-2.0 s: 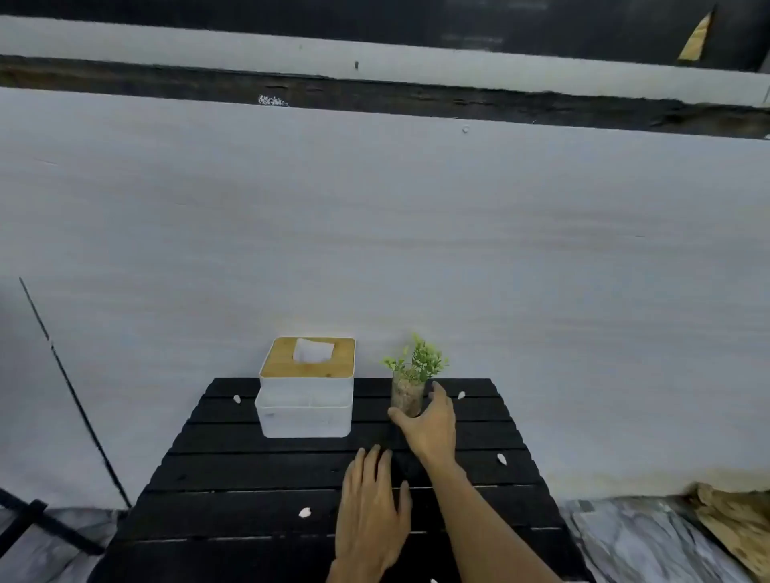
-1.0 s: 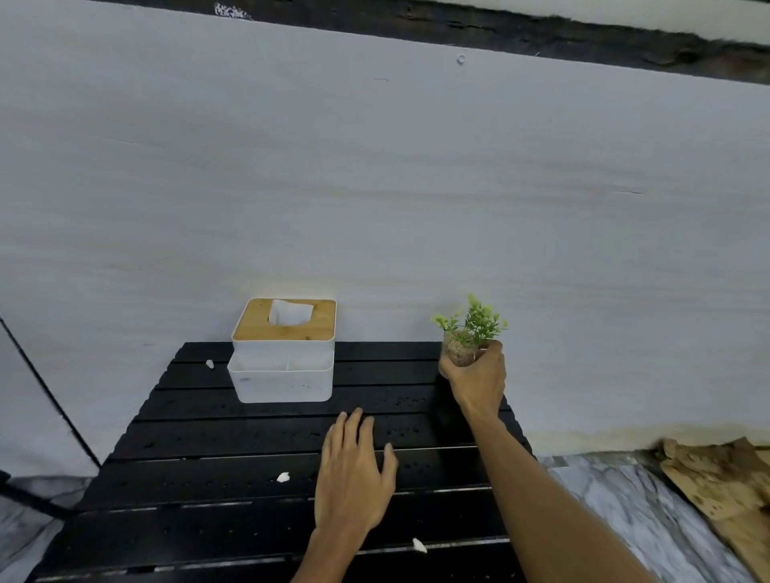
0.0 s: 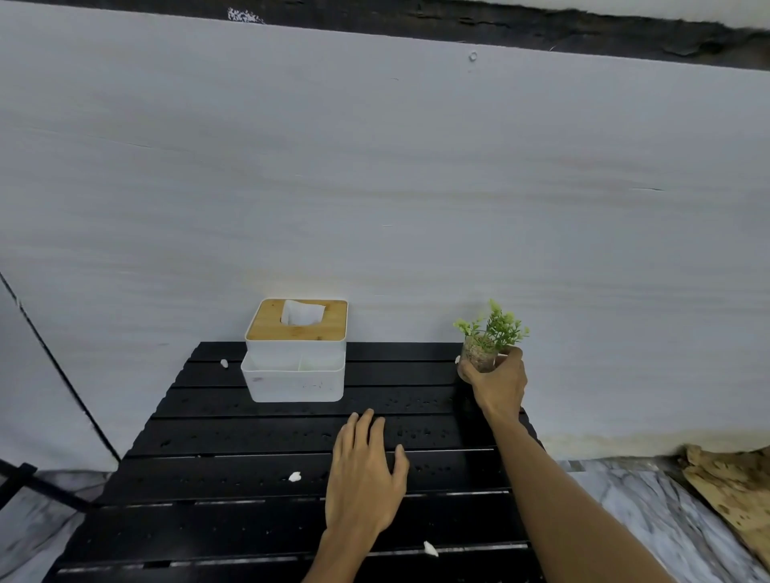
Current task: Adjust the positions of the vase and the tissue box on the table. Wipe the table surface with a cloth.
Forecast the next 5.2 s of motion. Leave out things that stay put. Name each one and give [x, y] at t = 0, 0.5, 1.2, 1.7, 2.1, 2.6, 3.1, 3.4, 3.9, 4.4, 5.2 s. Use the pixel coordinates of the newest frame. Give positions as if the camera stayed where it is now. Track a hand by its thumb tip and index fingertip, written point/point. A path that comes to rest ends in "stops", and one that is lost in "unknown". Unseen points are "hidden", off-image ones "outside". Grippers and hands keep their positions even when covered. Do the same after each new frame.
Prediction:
white tissue box with wooden lid: [296, 350] [296, 350] [298, 349] [301, 346] [344, 329] [391, 350] stops
left hand: [400, 449]/[382, 419] [401, 448]/[381, 416] [289, 388]/[248, 323] [294, 391]/[263, 328] [340, 382]/[302, 318] [388, 399]/[357, 333] [389, 391]/[357, 332] [388, 389]/[355, 332] [384, 415]/[338, 347] outside/[356, 556] outside
right hand: [461, 366]/[497, 358] [460, 370]/[505, 356] [307, 404]/[338, 318] [309, 393]/[338, 324] [352, 385]/[386, 315] [404, 402]/[429, 335] [405, 397]/[426, 333] [402, 395]/[425, 330] [405, 419]/[437, 341] [485, 581]/[505, 508] outside

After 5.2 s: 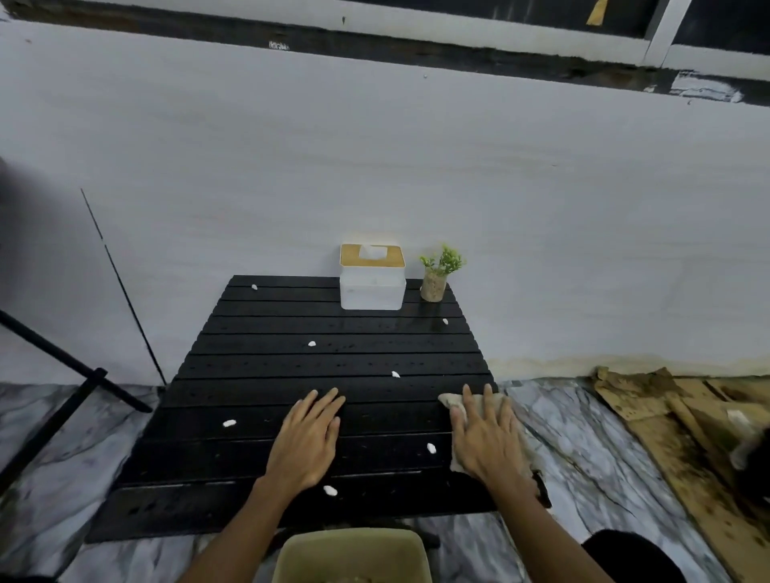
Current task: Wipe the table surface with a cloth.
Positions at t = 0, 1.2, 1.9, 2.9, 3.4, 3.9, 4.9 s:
grey cleaning cloth: [481, 430] [420, 384] [432, 440] [462, 386] [425, 373] [406, 358] [446, 324]
small white scrap: [396, 374] [386, 381] [369, 384] stops
left hand: [338, 421]/[341, 397] [342, 405]/[337, 383] [340, 405]/[336, 383] [345, 386]/[340, 368] [354, 362]/[352, 348] [357, 357]/[354, 340] [359, 355]/[355, 340]
right hand: [456, 411]/[470, 388] [402, 371]/[410, 358] [412, 433]/[424, 416] [452, 394]/[469, 381] [423, 387]/[420, 354] [403, 359]/[398, 345] [450, 300]/[446, 316]

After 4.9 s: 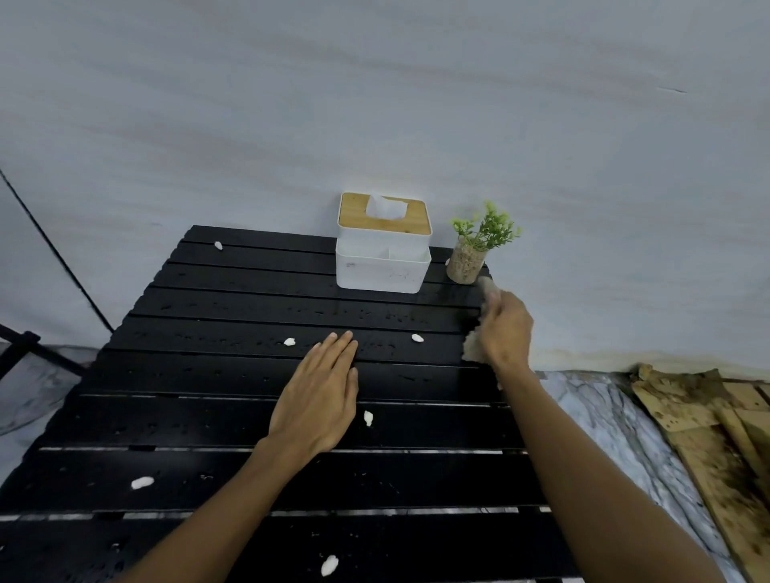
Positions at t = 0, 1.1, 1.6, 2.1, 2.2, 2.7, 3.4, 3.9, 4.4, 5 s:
grey cleaning cloth: [484, 322] [445, 314] [441, 331] [389, 327] [398, 339] [392, 345] [379, 344] [376, 341] [333, 357] [296, 357]
left hand: [356, 372]/[352, 341] [356, 373]/[354, 341] [348, 383]/[348, 343] [343, 384]/[339, 343] [337, 384]/[331, 344] [320, 389]/[315, 348] [289, 367]/[274, 327] [288, 365]/[274, 328] [265, 365]/[257, 322] [234, 365]/[229, 310]
right hand: [494, 291]/[483, 310] [434, 319]/[431, 309] [449, 301]/[436, 315] [378, 328]/[376, 313] [391, 327]/[390, 310] [394, 318]/[390, 316] [365, 336]/[369, 309] [376, 336]/[372, 312] [333, 342]/[316, 325] [299, 358]/[279, 346]

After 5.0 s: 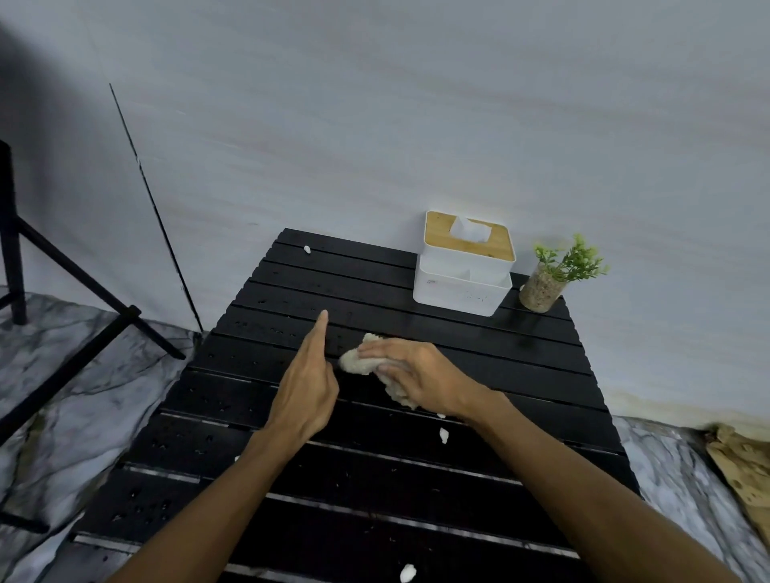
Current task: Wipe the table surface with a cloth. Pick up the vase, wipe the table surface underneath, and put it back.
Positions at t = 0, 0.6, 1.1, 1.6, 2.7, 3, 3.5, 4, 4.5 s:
small vase with green plant: [547, 284] [547, 284] [547, 284] [547, 284] [551, 278] [555, 279] [584, 213] [569, 203] [564, 208]
grey cleaning cloth: [379, 365] [375, 362] [422, 383] [524, 379] [557, 366] [561, 362] [553, 336] [551, 320] [518, 280]
left hand: [322, 364]/[324, 313] [321, 368]/[327, 319] [324, 371]/[337, 329] [364, 364]/[375, 333] [565, 299]/[538, 275] [569, 298]/[541, 269] [601, 231]/[572, 196] [587, 217]/[558, 184] [582, 222]/[555, 188]
right hand: [382, 367]/[364, 352] [384, 369]/[365, 358] [431, 395]/[410, 376] [516, 385]/[519, 365] [544, 372]/[552, 352] [551, 370]/[552, 346] [538, 359]/[553, 324] [565, 308]/[548, 309] [513, 282]/[505, 281]

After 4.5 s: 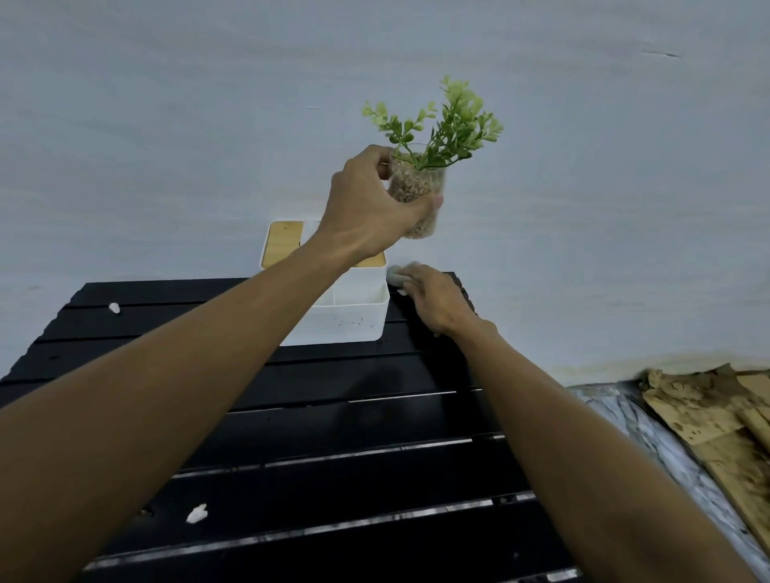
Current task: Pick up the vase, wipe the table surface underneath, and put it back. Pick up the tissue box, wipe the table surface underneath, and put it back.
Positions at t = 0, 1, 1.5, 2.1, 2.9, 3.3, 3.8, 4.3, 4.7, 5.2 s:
small vase with green plant: [417, 186] [428, 189] [434, 196] [441, 216] [439, 278] [441, 280] stops
grey cleaning cloth: [409, 282] [405, 326] [448, 294] [419, 379] [419, 408] [419, 408] [417, 408] [417, 408] [414, 408] [415, 401]
left hand: [443, 200]/[404, 162] [453, 206]/[415, 165] [459, 211]/[421, 171] [464, 230]/[429, 197] [458, 294]/[423, 268] [459, 300]/[424, 271] [440, 315]/[408, 266] [283, 348]/[278, 299] [281, 343]/[285, 311] [280, 336]/[290, 316]
right hand: [403, 287]/[396, 286] [409, 339]/[394, 333] [444, 280]/[437, 278] [425, 392]/[407, 382] [431, 424]/[412, 410] [430, 426]/[410, 412] [430, 427]/[406, 412] [427, 428]/[405, 407] [425, 429]/[402, 411] [427, 416]/[403, 399]

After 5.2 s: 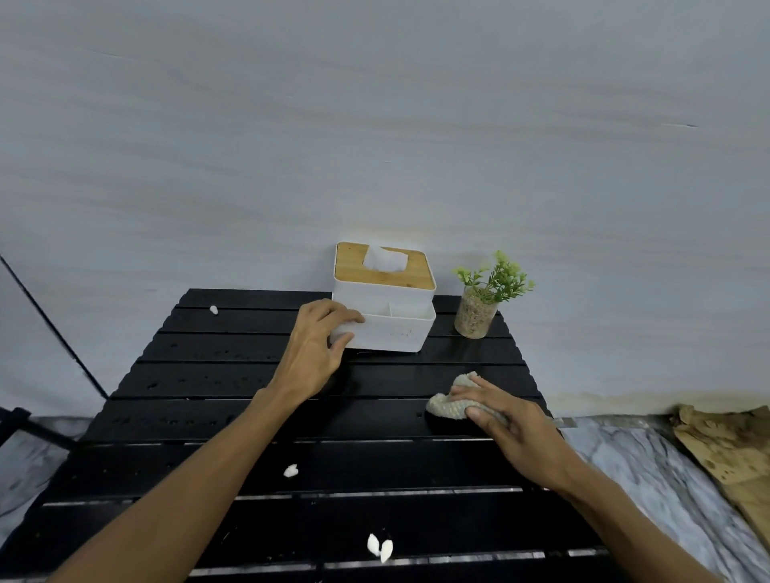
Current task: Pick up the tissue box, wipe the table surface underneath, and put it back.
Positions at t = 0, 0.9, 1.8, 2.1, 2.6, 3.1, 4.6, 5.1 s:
white tissue box with wooden lid: [383, 297] [356, 222] [354, 204] [364, 202] [368, 201] [368, 199] [373, 212] [384, 251]
grey cleaning cloth: [460, 400] [421, 385] [413, 315] [418, 314] [375, 305] [387, 313] [403, 332] [395, 413]
left hand: [349, 340]/[359, 324] [320, 275]/[325, 252] [319, 253]/[320, 231] [326, 246]/[329, 225] [328, 244]/[331, 223] [330, 242]/[333, 224] [335, 257]/[340, 238] [351, 294]/[358, 280]
right hand: [469, 413]/[449, 398] [402, 382]/[399, 372] [416, 315]/[406, 316] [413, 317]/[394, 316] [366, 304]/[369, 300] [385, 305]/[386, 295] [403, 339]/[394, 327] [402, 427]/[383, 410]

